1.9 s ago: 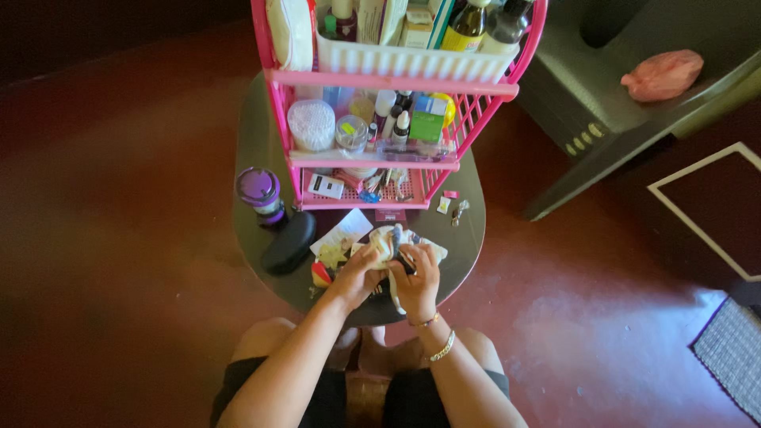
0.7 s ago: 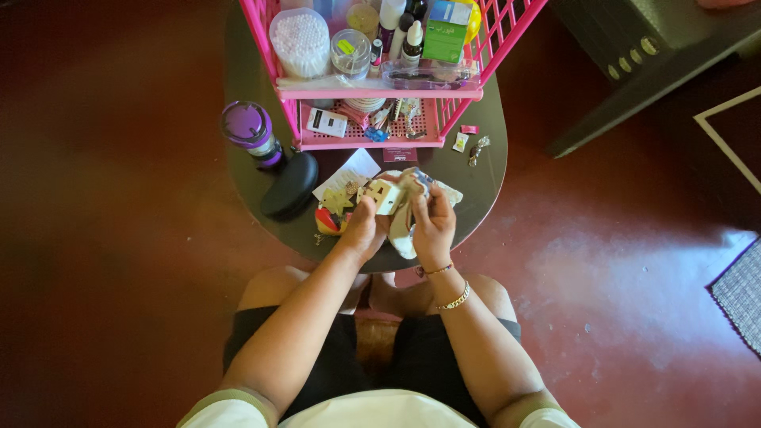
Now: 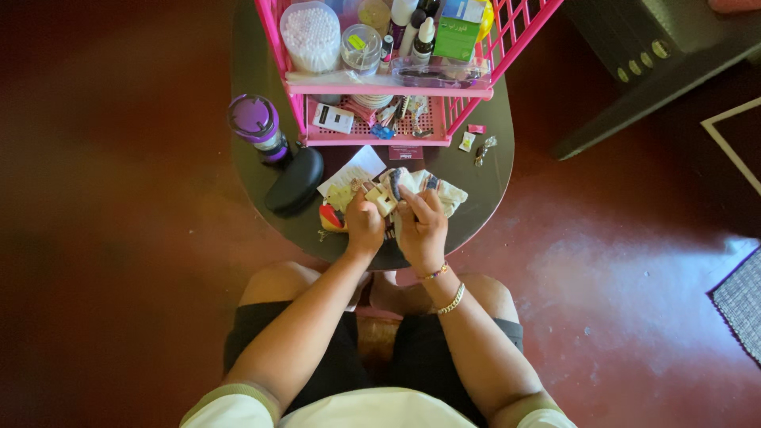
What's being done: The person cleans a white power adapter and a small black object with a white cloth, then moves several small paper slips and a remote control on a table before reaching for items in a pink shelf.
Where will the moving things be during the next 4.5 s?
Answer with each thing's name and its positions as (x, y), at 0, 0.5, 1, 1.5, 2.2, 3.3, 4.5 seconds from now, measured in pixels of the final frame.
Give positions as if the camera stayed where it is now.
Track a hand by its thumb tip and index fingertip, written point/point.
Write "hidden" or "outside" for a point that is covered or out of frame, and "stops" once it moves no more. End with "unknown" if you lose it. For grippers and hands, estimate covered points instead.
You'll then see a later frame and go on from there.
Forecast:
cream universal power adapter: (380, 197) (375, 195) (390, 205) (410, 196) (383, 191) (388, 188) (388, 194)
white cloth with dark striped border: (426, 194) (420, 194) (421, 206) (440, 203) (434, 198) (426, 196) (423, 207)
left hand: (367, 206)/(378, 189) (374, 208)/(384, 192) (394, 218)/(392, 193) (403, 210)/(389, 172) (386, 199)/(370, 168) (377, 189)/(382, 164) (383, 192)/(386, 170)
right hand: (403, 206)/(401, 190) (389, 222)/(386, 206) (428, 190)/(419, 191) (420, 199)/(404, 194) (398, 212)/(406, 196) (406, 207)/(410, 199) (450, 186)/(453, 181)

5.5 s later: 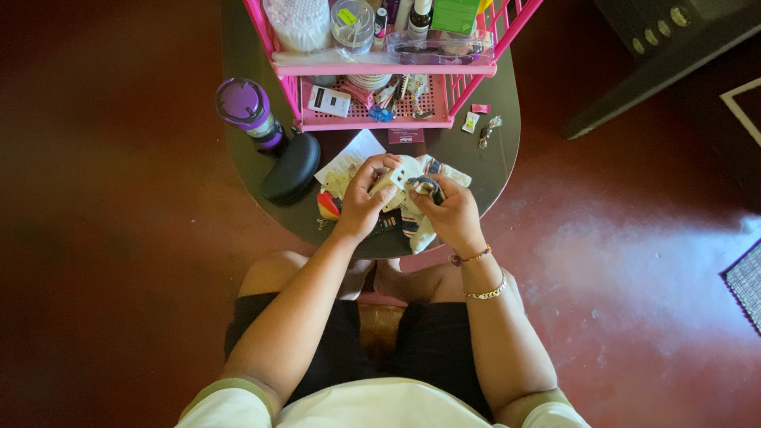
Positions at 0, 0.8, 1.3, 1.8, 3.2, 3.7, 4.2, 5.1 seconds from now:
left hand: (394, 188)/(395, 169) (396, 186)/(397, 168) (399, 189)/(404, 167) (413, 191)/(406, 178) (398, 179)/(395, 170) (395, 177)/(393, 167) (397, 186)/(395, 173) (387, 186)/(379, 156)
right hand: (413, 194)/(418, 183) (409, 193)/(418, 185) (411, 194)/(420, 184) (409, 194)/(422, 183) (412, 214)/(422, 188) (403, 202)/(414, 202) (405, 204)/(415, 198) (401, 218)/(411, 183)

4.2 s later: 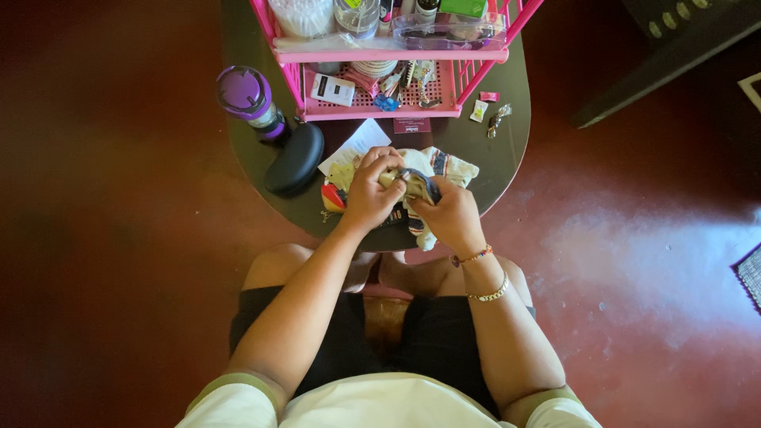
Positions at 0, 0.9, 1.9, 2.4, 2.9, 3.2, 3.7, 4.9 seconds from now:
cream universal power adapter: (391, 180) (386, 181) (380, 185) (375, 175) (385, 178) (385, 178) (383, 175) (398, 184)
left hand: (404, 181)/(402, 168) (393, 181)/(385, 150) (360, 162)/(373, 151) (348, 156)/(366, 145) (370, 164)/(373, 148) (382, 167)/(376, 150) (389, 170)/(380, 151) (420, 188)/(418, 172)
right hand: (412, 200)/(422, 193) (408, 214)/(418, 178) (449, 181)/(444, 165) (405, 192)/(408, 182) (408, 187)/(415, 175) (408, 188)/(422, 175) (408, 185)/(424, 173) (420, 184)/(428, 169)

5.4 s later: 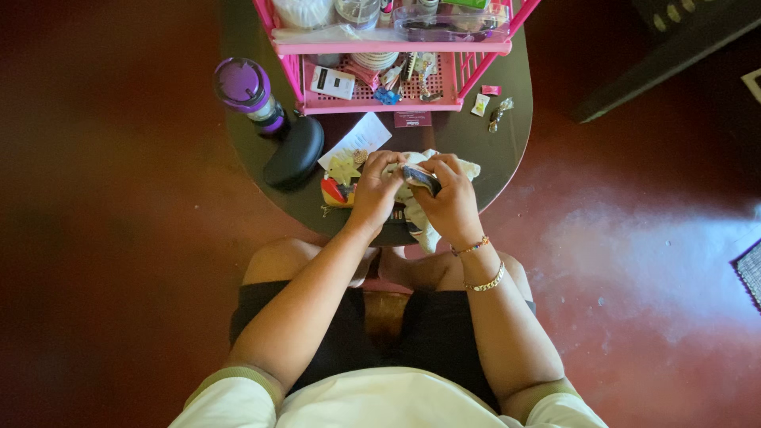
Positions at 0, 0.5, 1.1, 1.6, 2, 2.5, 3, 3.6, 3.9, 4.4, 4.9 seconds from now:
cream universal power adapter: (394, 176) (393, 174) (402, 185) (404, 183) (404, 183) (406, 181) (407, 183) (421, 176) (410, 168) (399, 164) (392, 159)
white cloth with dark striped border: (428, 183) (430, 178) (428, 183) (429, 183) (432, 179) (432, 181) (434, 180) (446, 181) (511, 179) (508, 172) (443, 179)
left hand: (408, 168)/(407, 165) (403, 172)/(397, 157) (399, 172)/(397, 170) (399, 171)/(394, 170) (386, 167)/(387, 164) (396, 176)/(395, 167) (392, 168)/(392, 168) (433, 198)/(421, 163) (424, 183)/(406, 156) (412, 178)/(392, 153) (407, 167)/(387, 145)
right hand: (415, 185)/(421, 169) (416, 185)/(414, 168) (420, 185)/(423, 167) (432, 183)/(436, 166) (423, 185)/(426, 165) (432, 183)/(435, 165) (430, 182)/(432, 162) (454, 162)/(454, 149) (548, 183)/(585, 175) (509, 176)/(553, 147) (447, 205)/(468, 157)

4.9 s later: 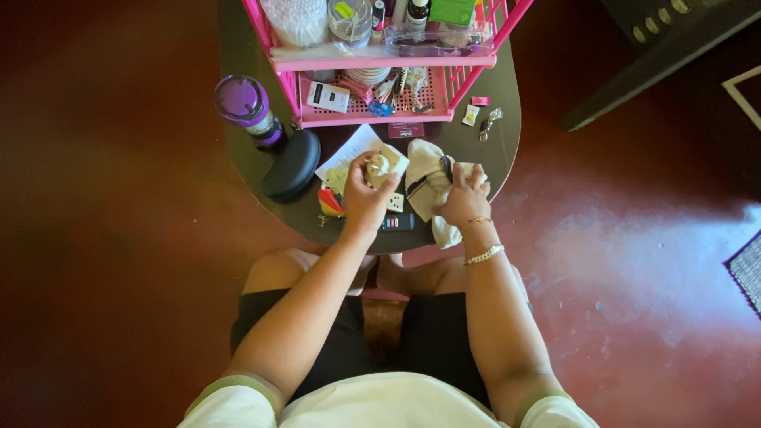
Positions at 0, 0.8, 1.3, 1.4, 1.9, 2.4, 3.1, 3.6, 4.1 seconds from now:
cream universal power adapter: (382, 166) (379, 167) (396, 175) (397, 176) (413, 171) (407, 172) (396, 173) stops
white cloth with dark striped border: (434, 185) (458, 160) (466, 169) stops
left hand: (396, 174)/(377, 154) (391, 176)/(370, 157) (404, 189)/(391, 165) (402, 192)/(391, 162) (403, 181)/(389, 164) (393, 174)/(380, 161) (395, 176)/(391, 169) (396, 175)/(392, 171) (359, 165)/(351, 162)
right hand: (438, 210)/(457, 163) (412, 192)/(415, 163) (409, 172)/(404, 161) (408, 173)/(405, 164) (422, 168)/(433, 164) (380, 120)/(382, 113) (383, 98)/(377, 93) (454, 133)/(456, 131) (403, 121)/(401, 113)

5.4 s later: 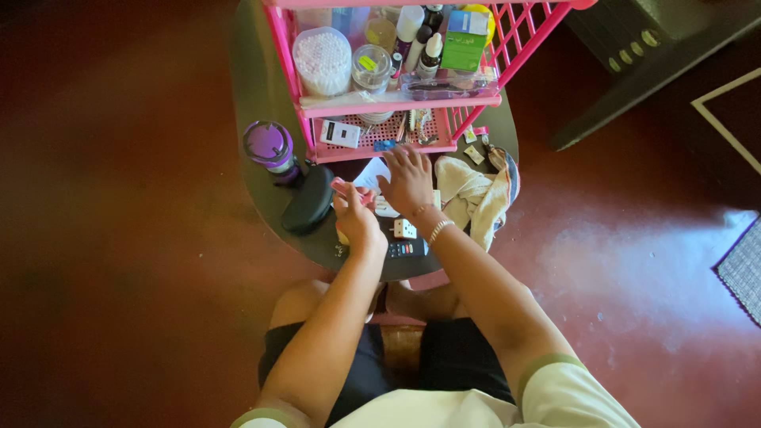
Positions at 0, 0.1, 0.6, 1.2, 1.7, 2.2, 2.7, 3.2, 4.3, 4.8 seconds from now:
small pink stapler: (351, 193) (353, 192) (352, 189) (354, 192) (358, 192) (361, 187) (376, 191) (385, 195) (391, 199) (402, 185)
small blue plastic item: (385, 145) (385, 145) (384, 145) hidden hidden hidden (485, 170) (481, 161) (434, 121) (434, 121)
left hand: (347, 185)/(350, 183) (351, 183)/(355, 183) (349, 181)/(354, 182) (351, 184)/(356, 186) (356, 184)/(361, 186) (361, 180)/(365, 181) (378, 186)/(381, 188) (389, 190)/(392, 192) (394, 192)/(400, 194) (392, 186)/(408, 184)
right hand: (380, 175)/(384, 152) (379, 168)/(379, 143) (383, 159)/(382, 136) (379, 157)/(377, 151) (378, 151)/(375, 150) (401, 155)/(393, 144) (475, 167)/(476, 164) (468, 158)/(475, 148) (448, 156)/(454, 143) (408, 217)/(408, 180)

